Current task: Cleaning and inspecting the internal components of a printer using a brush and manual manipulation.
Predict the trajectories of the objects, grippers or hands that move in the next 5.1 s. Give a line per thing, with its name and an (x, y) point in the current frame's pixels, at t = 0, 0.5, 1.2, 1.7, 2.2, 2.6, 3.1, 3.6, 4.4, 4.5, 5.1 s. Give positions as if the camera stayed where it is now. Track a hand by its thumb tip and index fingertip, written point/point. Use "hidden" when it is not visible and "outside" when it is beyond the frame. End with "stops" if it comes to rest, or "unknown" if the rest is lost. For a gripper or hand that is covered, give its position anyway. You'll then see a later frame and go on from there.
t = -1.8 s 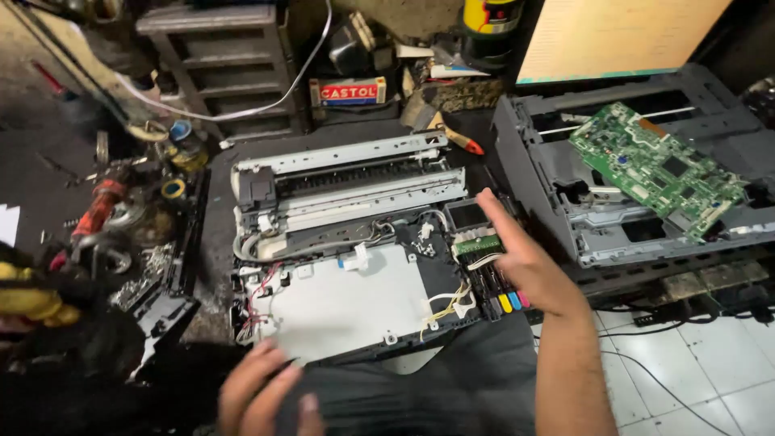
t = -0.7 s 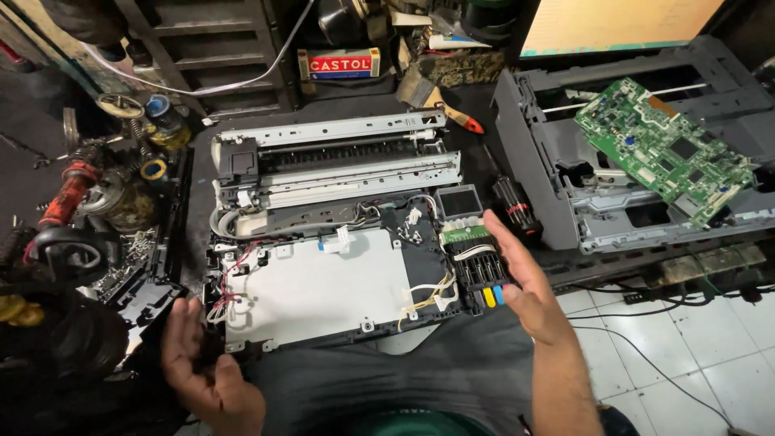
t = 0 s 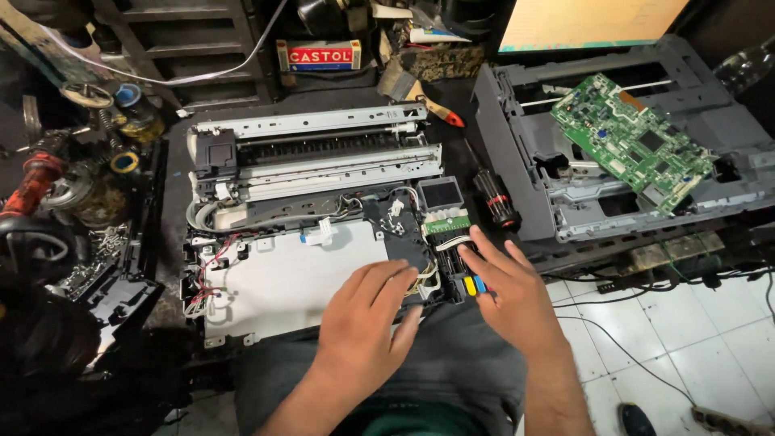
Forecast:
left hand: (419, 304)/(414, 274) (413, 285)/(411, 265) (430, 305)/(429, 268) (415, 290)/(432, 276) (441, 284)/(436, 277) (423, 274)/(429, 266) (424, 274)/(428, 265) (434, 281)/(434, 269) (217, 362)/(188, 336) (216, 365)/(176, 330) (192, 365)/(168, 315)
right hand: (490, 286)/(464, 247) (487, 295)/(464, 257) (481, 291)/(472, 267) (482, 280)/(473, 284) (477, 282)/(474, 286) (478, 278)/(473, 284) (483, 279)/(474, 290) (473, 315)/(472, 287) (424, 232)/(411, 193) (426, 233)/(412, 194) (473, 284)/(480, 224)

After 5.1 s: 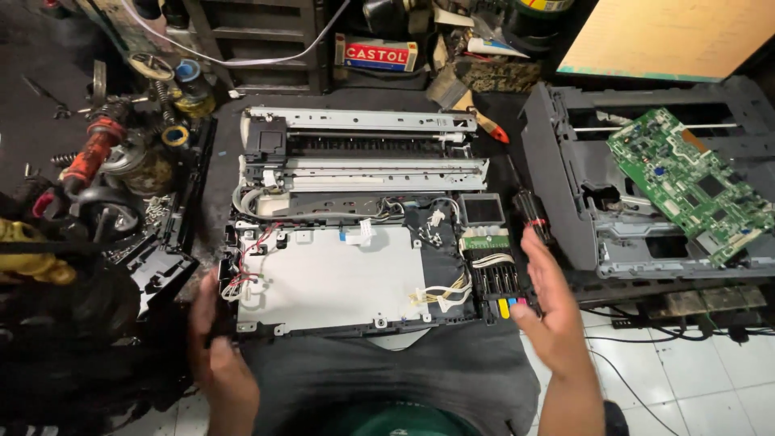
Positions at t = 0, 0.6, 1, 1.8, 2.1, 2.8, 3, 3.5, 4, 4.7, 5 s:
open printer chassis: (366, 224) (378, 229) (377, 233) (375, 234) (379, 231) (381, 239) (377, 243) (378, 248) (379, 246) (383, 242) (386, 241)
left hand: (223, 337)/(208, 285) (267, 341)/(230, 277) (301, 376)/(255, 307) (279, 360)/(264, 334) (292, 337)/(303, 341) (327, 364)/(329, 372) (249, 357)/(255, 332) (269, 294)/(244, 270) (284, 292)/(261, 264) (290, 296)/(265, 265) (292, 296)/(265, 264)
right hand: (512, 301)/(525, 240) (536, 278)/(534, 235) (552, 254)/(534, 217) (568, 238)/(568, 213) (548, 275)/(556, 246) (561, 266)/(561, 231) (553, 264)/(570, 233) (550, 262)/(570, 229) (474, 126)/(463, 112) (462, 122)/(449, 125) (459, 121)/(452, 124)

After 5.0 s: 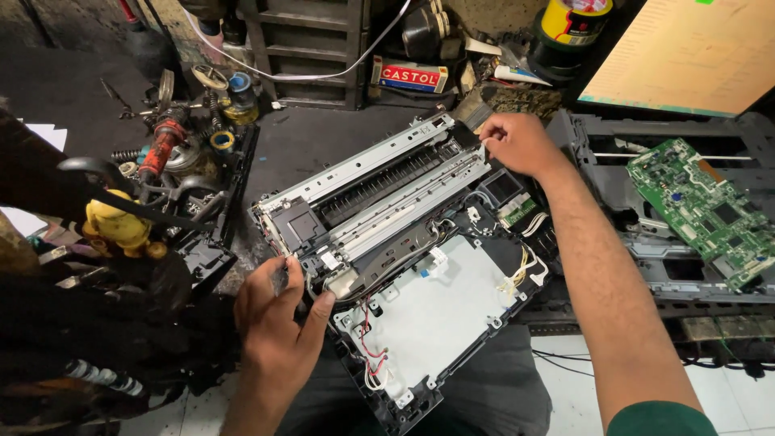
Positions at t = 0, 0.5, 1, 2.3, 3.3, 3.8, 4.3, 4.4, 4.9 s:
left hand: (327, 296)/(303, 265) (329, 299)/(305, 267) (331, 301)/(304, 267) (340, 314)/(307, 272) stops

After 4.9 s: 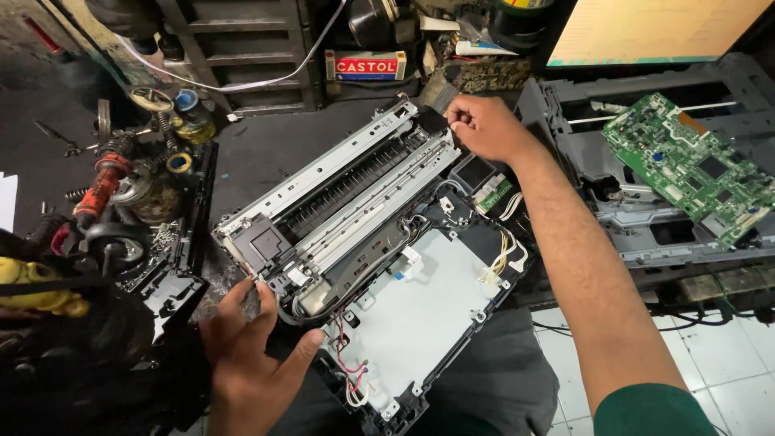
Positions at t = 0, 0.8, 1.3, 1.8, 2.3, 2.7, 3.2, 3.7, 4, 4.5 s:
left hand: (315, 336)/(277, 295) (310, 345)/(263, 284) (308, 344)/(274, 291) stops
right hand: (456, 128)/(453, 132) (455, 128)/(453, 134) (453, 128)/(444, 128) (456, 129)/(453, 133) (433, 144)/(427, 133) (445, 133)/(435, 131) (449, 129)/(439, 129) (444, 133)/(432, 135) (444, 130)/(435, 134) (447, 121)/(440, 129)

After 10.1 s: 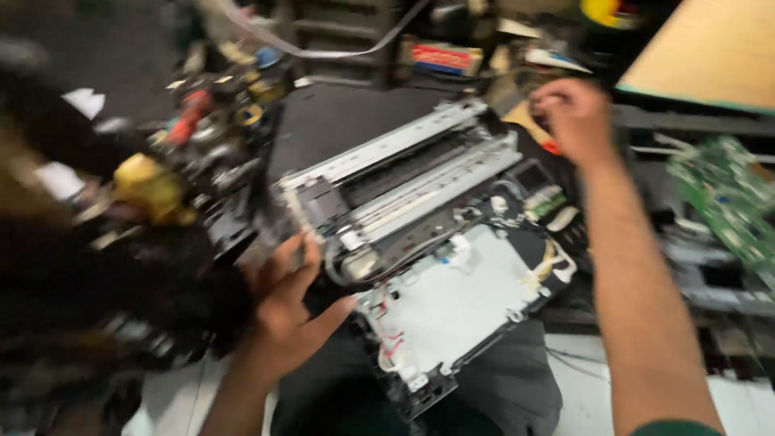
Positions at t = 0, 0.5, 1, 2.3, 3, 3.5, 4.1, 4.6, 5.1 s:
open printer chassis: (430, 240) (416, 248) (427, 246) (424, 251) (413, 255) stops
black print head carriage: (322, 203) (322, 203) (322, 203) (367, 181) (356, 175) stops
left hand: (349, 302)/(322, 250) (305, 253)/(292, 233) (312, 240)/(312, 237) (314, 244)/(295, 234) (305, 259)/(301, 251) (306, 261)/(309, 247) (300, 263)/(311, 249) (307, 264)/(315, 247) (301, 271)/(295, 254)
right hand: (548, 105)/(535, 95) (545, 200)/(527, 204) (473, 284)/(460, 288) (381, 198)/(366, 194) (330, 236)/(336, 235) (323, 233)/(329, 232) (320, 230)/(328, 227) (319, 222)/(329, 222) (302, 240)/(310, 247)

